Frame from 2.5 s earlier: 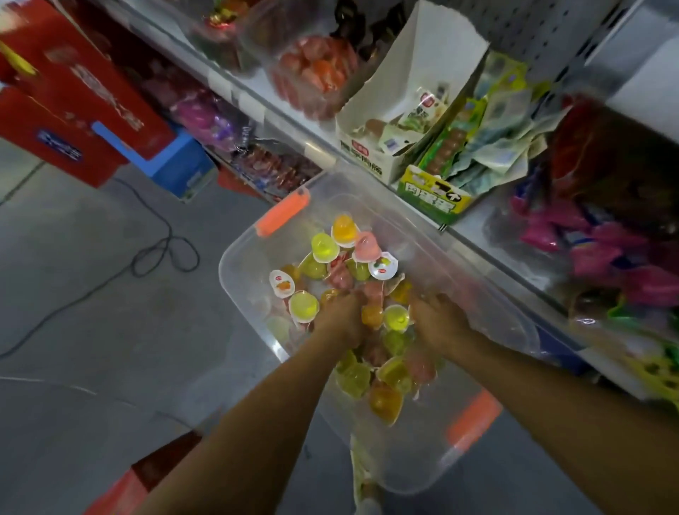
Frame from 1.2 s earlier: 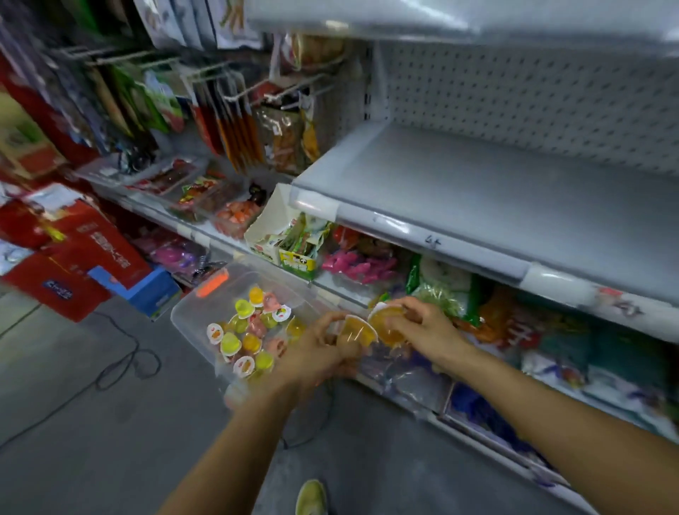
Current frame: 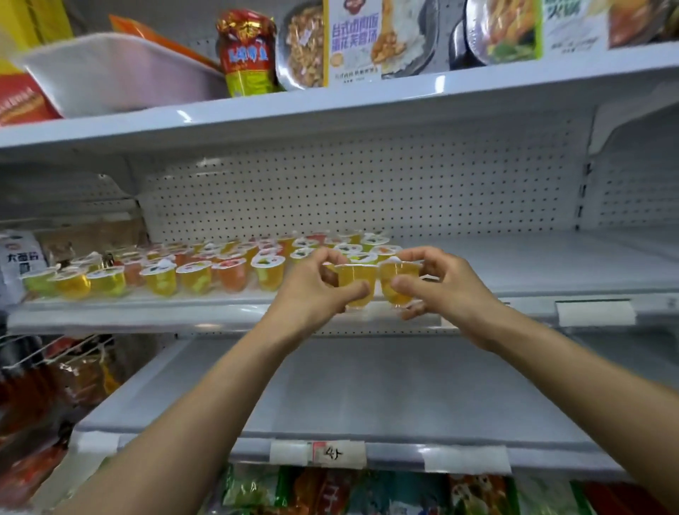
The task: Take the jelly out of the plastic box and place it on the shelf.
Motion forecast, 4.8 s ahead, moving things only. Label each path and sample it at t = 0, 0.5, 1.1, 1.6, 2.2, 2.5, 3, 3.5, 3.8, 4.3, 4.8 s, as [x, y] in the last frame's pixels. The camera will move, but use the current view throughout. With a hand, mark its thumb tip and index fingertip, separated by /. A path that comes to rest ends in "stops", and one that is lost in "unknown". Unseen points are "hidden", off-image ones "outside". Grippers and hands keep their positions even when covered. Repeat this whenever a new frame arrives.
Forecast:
orange jelly cup: [399, 280] [406, 208] [406, 237] [401, 230] stops
orange jelly cup: [356, 282] [349, 210] [351, 213] [380, 202] [406, 239] stops
left hand: [369, 284]/[351, 267] [355, 209]/[345, 197] [361, 212]/[351, 201] [390, 201]/[375, 196] [368, 224]/[365, 215] [366, 230]/[362, 221] [354, 235]/[342, 210] [219, 366]/[206, 333] [57, 451]/[51, 423] outside outside
right hand: [391, 280]/[392, 260] [397, 208]/[403, 194] [398, 241]/[403, 227] [381, 216]/[378, 188] [399, 252]/[404, 228] [402, 254]/[408, 233] [404, 238]/[406, 216] [264, 330]/[259, 299] [96, 428]/[94, 400] outside outside

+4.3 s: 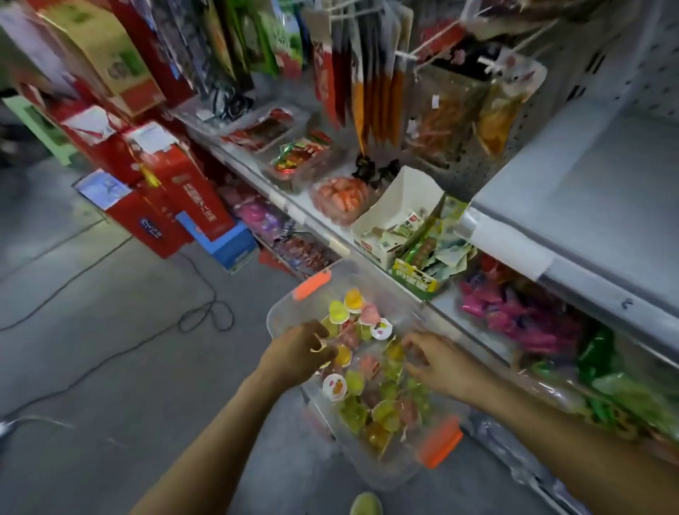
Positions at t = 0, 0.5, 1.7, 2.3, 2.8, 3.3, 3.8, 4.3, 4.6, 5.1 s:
pink jelly cup: hidden hidden [403, 340] outside hidden hidden hidden hidden hidden hidden
orange jelly cup: hidden hidden [365, 351] outside hidden hidden hidden hidden hidden hidden
left hand: [337, 350]/[329, 337] [350, 344]/[343, 333] [357, 346]/[353, 354] outside unknown
right hand: [403, 362]/[404, 352] [382, 339]/[380, 321] [392, 344]/[406, 338] outside unknown

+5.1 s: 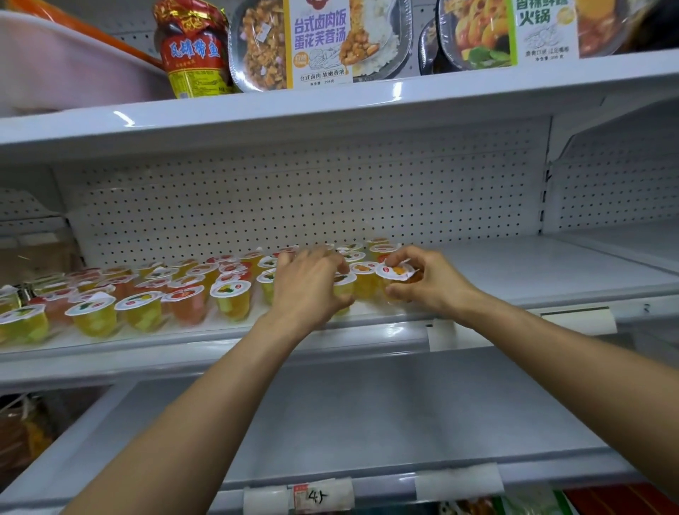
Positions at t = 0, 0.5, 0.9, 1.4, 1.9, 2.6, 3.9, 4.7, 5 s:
pink jelly cup: hidden hidden hidden hidden hidden hidden outside [463, 341] [446, 260]
pink jelly cup: hidden hidden hidden hidden hidden hidden outside [385, 341] [371, 257]
left hand: [357, 289]/[348, 264] [346, 287]/[344, 265] [336, 389]/[326, 357] outside outside outside outside [409, 332]/[381, 318] [393, 250]/[370, 241]
right hand: [384, 291]/[385, 268] [383, 296]/[381, 269] [403, 370]/[387, 332] outside outside outside outside [450, 336]/[452, 319] [442, 257]/[443, 242]

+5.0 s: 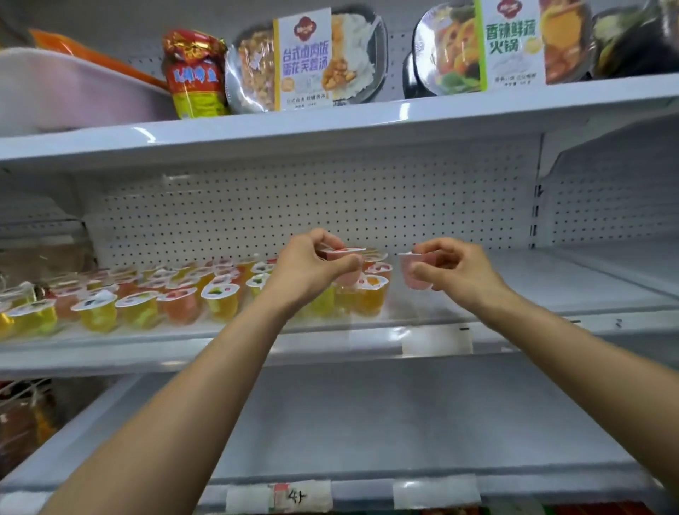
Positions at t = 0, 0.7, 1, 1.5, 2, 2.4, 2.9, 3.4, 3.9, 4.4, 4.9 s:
pink jelly cup: [417, 270] [401, 255] [401, 254] [394, 250] [394, 250] [394, 250] [394, 250] hidden hidden hidden hidden
pink jelly cup: [345, 265] [335, 237] [342, 234] [370, 227] [405, 255] [405, 267] stops
left hand: [364, 259]/[346, 250] [346, 234]/[335, 222] [355, 230]/[344, 221] [387, 225]/[369, 221] [368, 245]/[365, 230] [362, 254]/[359, 242] [359, 258]/[353, 239] [292, 466]/[277, 412] outside outside outside
right hand: [412, 268]/[414, 253] [390, 258]/[395, 248] [390, 260]/[395, 249] [371, 239]/[369, 213] [400, 264]/[403, 242] [402, 279]/[403, 255] [414, 269]/[414, 245] [363, 446]/[358, 394] outside outside outside

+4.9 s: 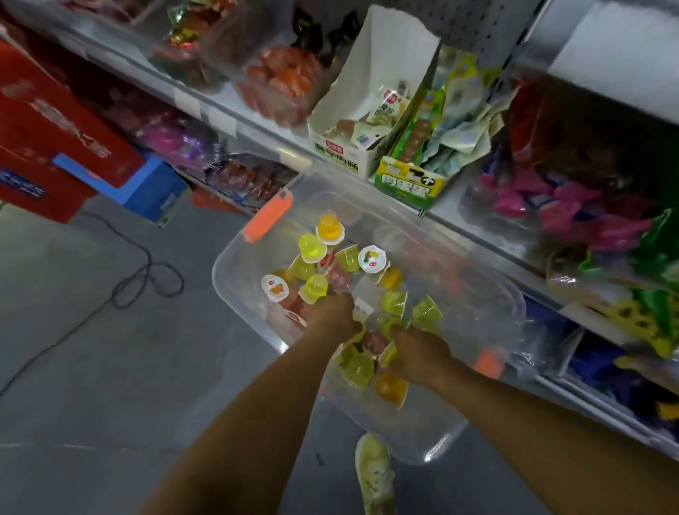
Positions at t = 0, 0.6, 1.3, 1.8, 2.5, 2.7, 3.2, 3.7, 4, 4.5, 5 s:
green jelly cup: hidden [406, 339] outside hidden hidden hidden hidden hidden hidden hidden hidden
left hand: [360, 326]/[350, 310] [373, 310]/[351, 304] outside unknown
right hand: [383, 363]/[388, 335] [388, 351]/[407, 332] outside unknown

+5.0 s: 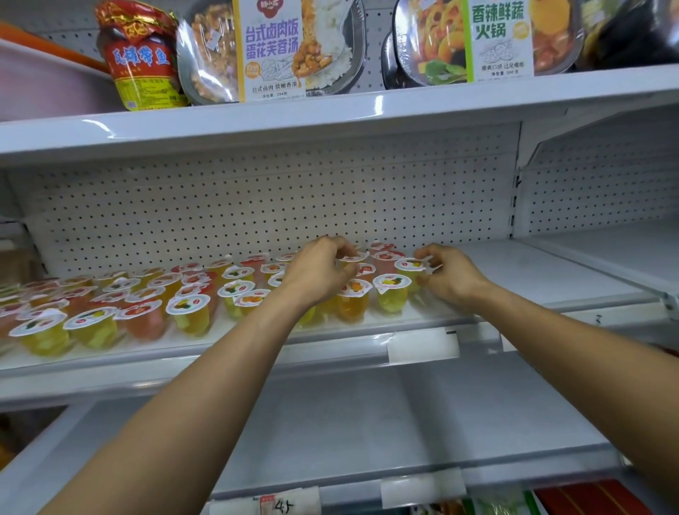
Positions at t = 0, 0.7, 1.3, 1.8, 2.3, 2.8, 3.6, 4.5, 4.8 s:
green jelly cup: hidden hidden hidden hidden hidden outside outside [482, 323] [455, 246]
orange jelly cup: hidden hidden hidden outside hidden hidden outside [415, 331] [381, 250]
left hand: [357, 263]/[354, 251] outside/[265, 468] outside outside outside outside outside [434, 301]/[404, 301] [400, 229]/[383, 234]
right hand: [417, 276]/[415, 258] [369, 464]/[358, 420] outside outside outside outside outside [461, 313]/[466, 303] [439, 235]/[444, 230]

